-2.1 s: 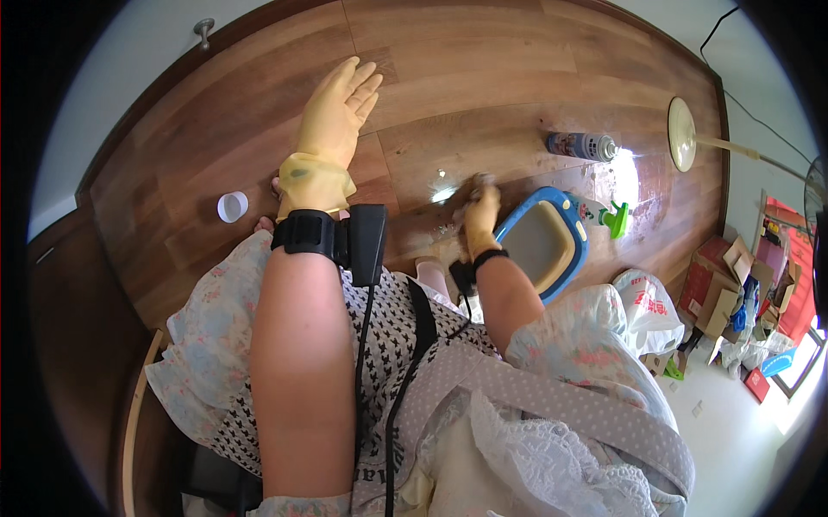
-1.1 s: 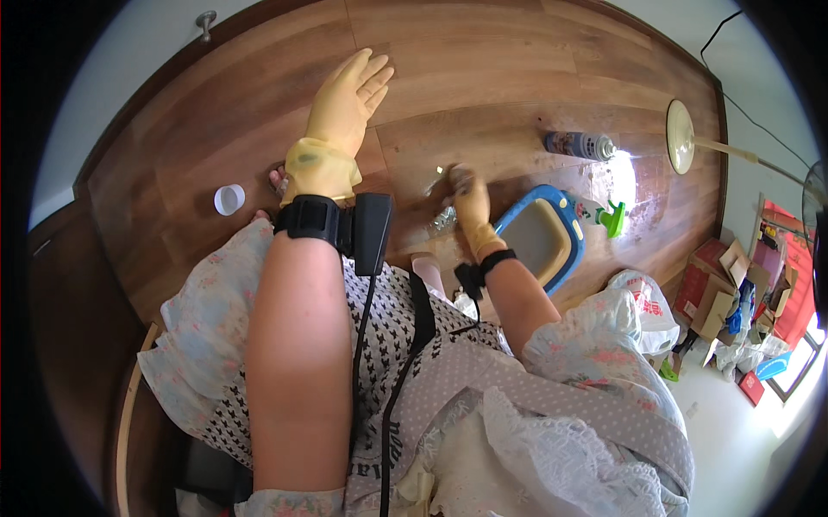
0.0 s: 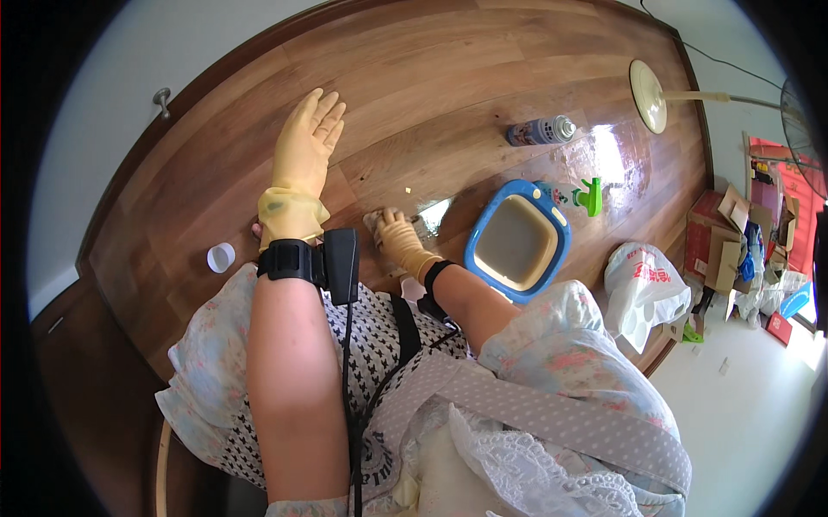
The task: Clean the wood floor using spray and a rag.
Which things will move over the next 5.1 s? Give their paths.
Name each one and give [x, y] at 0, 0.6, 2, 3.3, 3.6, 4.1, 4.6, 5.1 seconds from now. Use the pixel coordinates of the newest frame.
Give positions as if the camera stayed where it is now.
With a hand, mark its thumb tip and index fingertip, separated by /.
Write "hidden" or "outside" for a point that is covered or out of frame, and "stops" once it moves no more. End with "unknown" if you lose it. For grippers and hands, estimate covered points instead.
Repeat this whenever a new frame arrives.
patterned cleaning rag: [379, 224] [478, 108] [500, 248] [506, 273] [506, 273] [506, 273] [477, 248] [476, 245]
blue and cream basin: [517, 240] [517, 240] [517, 240] [509, 250] [505, 251] [499, 258] stops
left hand: [310, 99]/[324, 92] [329, 98]/[341, 91] [417, 46]/[434, 36] [480, 155]/[478, 151] [470, 141]/[472, 136] [444, 145]/[447, 141] [476, 164]/[475, 163] [479, 167]/[473, 165]
right hand: [387, 233]/[384, 214] [488, 113]/[491, 104] [506, 226]/[494, 223] [440, 276]/[443, 269] [417, 247]/[424, 250] [402, 231]/[404, 235] [467, 239]/[473, 225] [475, 239]/[475, 229]

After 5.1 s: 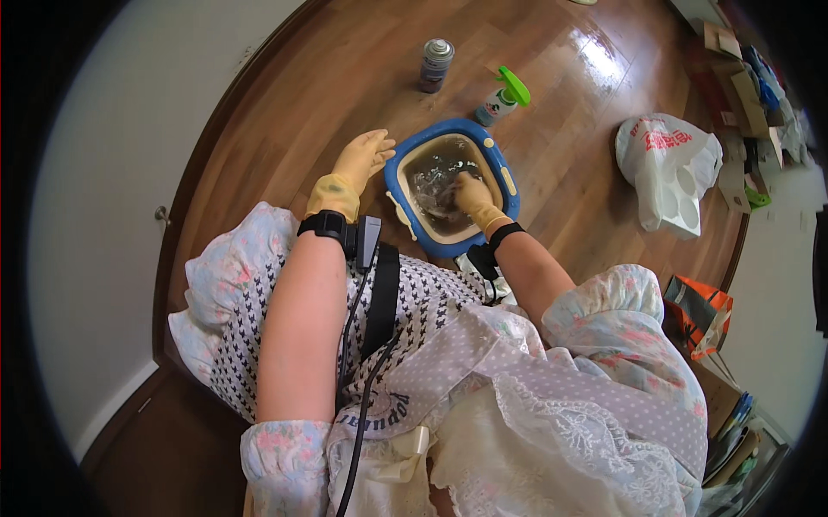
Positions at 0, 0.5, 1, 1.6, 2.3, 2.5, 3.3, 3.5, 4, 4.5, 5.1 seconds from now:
patterned cleaning rag: [440, 193] [434, 189] [428, 200] [425, 200] [430, 190] [446, 198] [422, 203] [418, 203] [408, 189] [439, 184] [426, 208]
left hand: [381, 131]/[388, 133] [410, 124]/[415, 125] [408, 139]/[411, 144] [422, 181]/[435, 205] [417, 191]/[423, 192] [426, 193]/[429, 197] [431, 174]/[427, 201] [432, 183]/[429, 189] [424, 209]/[428, 181] [423, 181]/[435, 190] [430, 176]/[426, 182]
right hand: [459, 190]/[457, 182] [451, 193]/[453, 191] [437, 206]/[440, 203] [424, 205]/[424, 200] [451, 168]/[456, 176] [464, 186]/[472, 193] [439, 206]/[431, 192] [439, 211]/[430, 197] [414, 191]/[424, 187] [443, 166]/[442, 168] [426, 200]/[436, 192]

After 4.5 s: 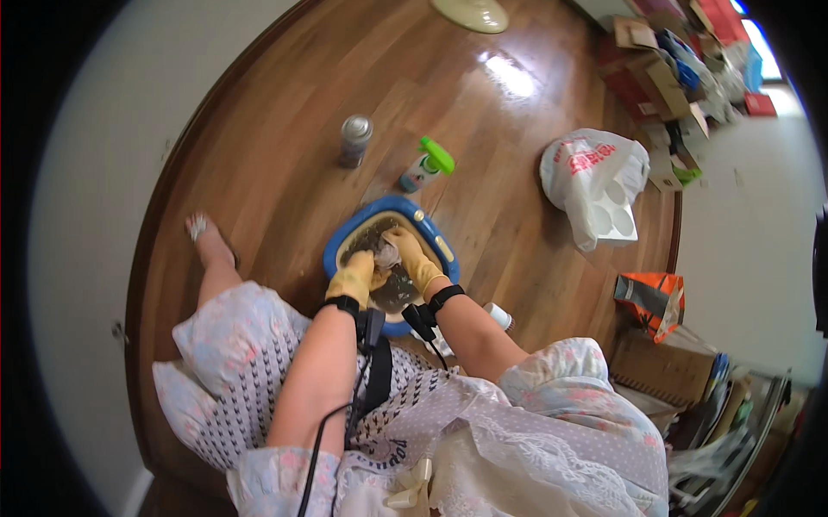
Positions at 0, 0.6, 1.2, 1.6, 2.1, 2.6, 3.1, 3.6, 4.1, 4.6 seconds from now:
patterned cleaning rag: [386, 255] [377, 277] [377, 271] [367, 260] [387, 263] [394, 268] [396, 268] [399, 263] [400, 251] [403, 260]
left hand: [369, 249]/[380, 256] [375, 244]/[371, 249] [361, 242]/[385, 255] [363, 244]/[378, 256] [375, 248]/[379, 259] [377, 248]/[381, 257] [379, 237]/[380, 251] [374, 229]/[397, 247] [397, 230]/[400, 233] [402, 249]/[386, 239]
right hand: [384, 232]/[383, 234] [374, 265]/[381, 255] [377, 263]/[371, 262] [354, 254]/[365, 255] [387, 226]/[382, 231] [398, 240]/[408, 245] [396, 263]/[394, 255] [404, 247]/[393, 238] [398, 223]/[384, 226] [391, 247]/[370, 244]

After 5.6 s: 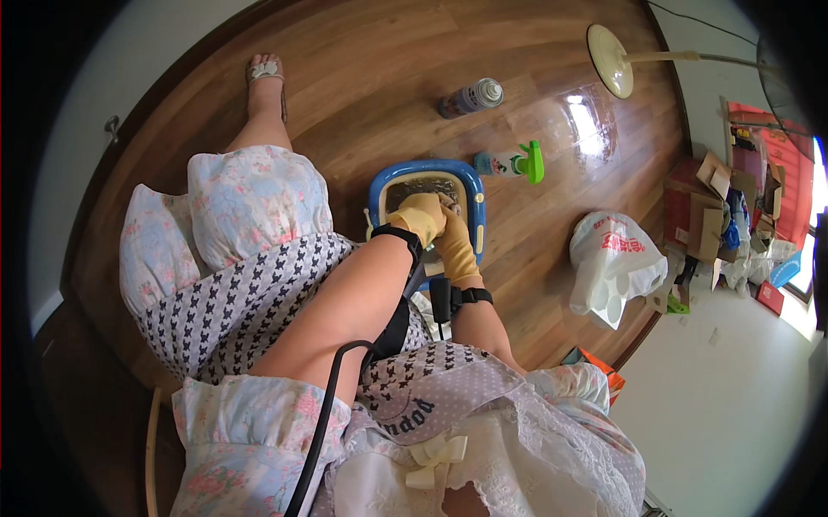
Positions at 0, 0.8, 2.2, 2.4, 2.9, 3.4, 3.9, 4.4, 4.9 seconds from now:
patterned cleaning rag: [446, 207] [436, 209] [443, 201] [441, 201] [456, 228] [446, 229] hidden hidden hidden
left hand: [443, 215]/[433, 207] [457, 198]/[436, 195] [450, 180]/[438, 197] [443, 173]/[436, 194] [483, 186]/[493, 192] [476, 192]/[478, 194] [437, 177]/[439, 175] [425, 187]/[426, 190] [473, 191]/[465, 187]
right hand: [430, 211]/[434, 193] [472, 190]/[424, 189] [412, 232]/[413, 217] [406, 222]/[418, 198] [475, 222]/[442, 212] [428, 232]/[435, 238] [406, 227]/[413, 219] [404, 229]/[414, 222] [433, 229]/[434, 218]

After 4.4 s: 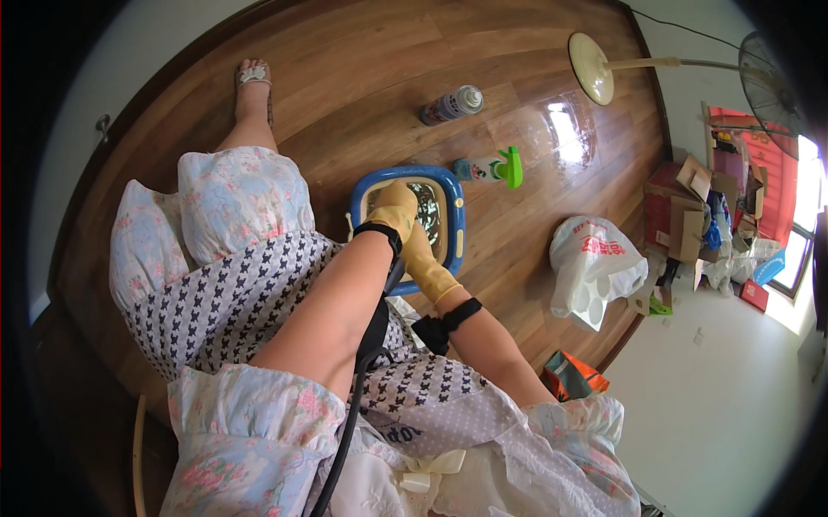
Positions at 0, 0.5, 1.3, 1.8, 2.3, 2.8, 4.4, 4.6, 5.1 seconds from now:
patterned cleaning rag: hidden hidden [425, 174] [425, 174] [429, 175] [450, 196] [467, 170] [467, 128] [435, 89]
left hand: [403, 192]/[404, 195] [450, 195]/[442, 192] [422, 151]/[420, 159] [420, 161]/[426, 156] [423, 159]/[426, 158] [458, 184]/[463, 175] [448, 140]/[443, 124] [437, 107]/[436, 94] [336, 58]/[338, 48]
right hand: [382, 233]/[392, 227] [411, 233]/[412, 222] [451, 187]/[442, 176] [453, 192]/[455, 181] [460, 213]/[459, 193] [465, 193]/[459, 187] [517, 172]/[507, 165] [516, 134]/[504, 129] [464, 50]/[459, 46]

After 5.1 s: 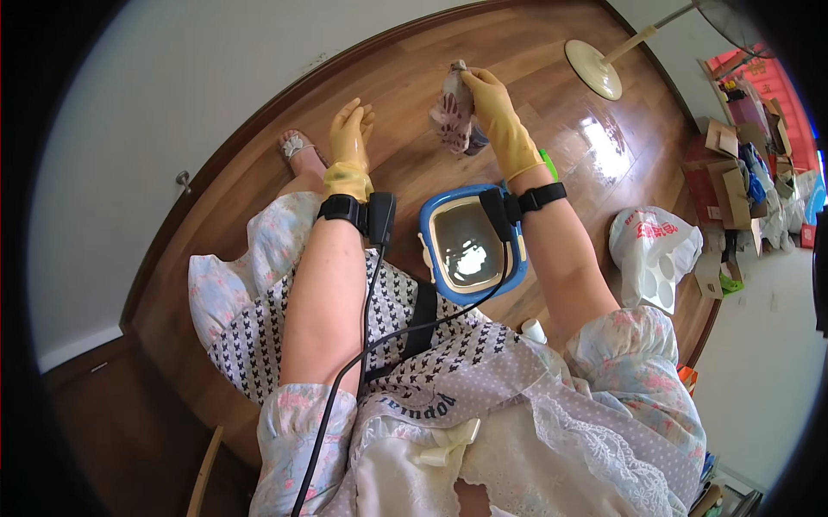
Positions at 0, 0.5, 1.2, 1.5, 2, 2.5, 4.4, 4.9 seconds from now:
patterned cleaning rag: [453, 114] [408, 174] [337, 227] [363, 187] [402, 212] [404, 240] [389, 270] [449, 161]
left hand: [362, 107]/[361, 98] [329, 94]/[337, 88] [292, 101]/[301, 94] [286, 107]/[297, 97] [296, 100]/[304, 95] [295, 101]/[303, 97] [305, 92]/[312, 90] [290, 94]/[301, 88]
right hand: [464, 74]/[460, 72] [427, 173]/[424, 160] [330, 235]/[329, 221] [370, 194]/[370, 188] [401, 207]/[402, 202] [400, 222]/[403, 221] [391, 256]/[394, 250] [468, 173]/[472, 171]

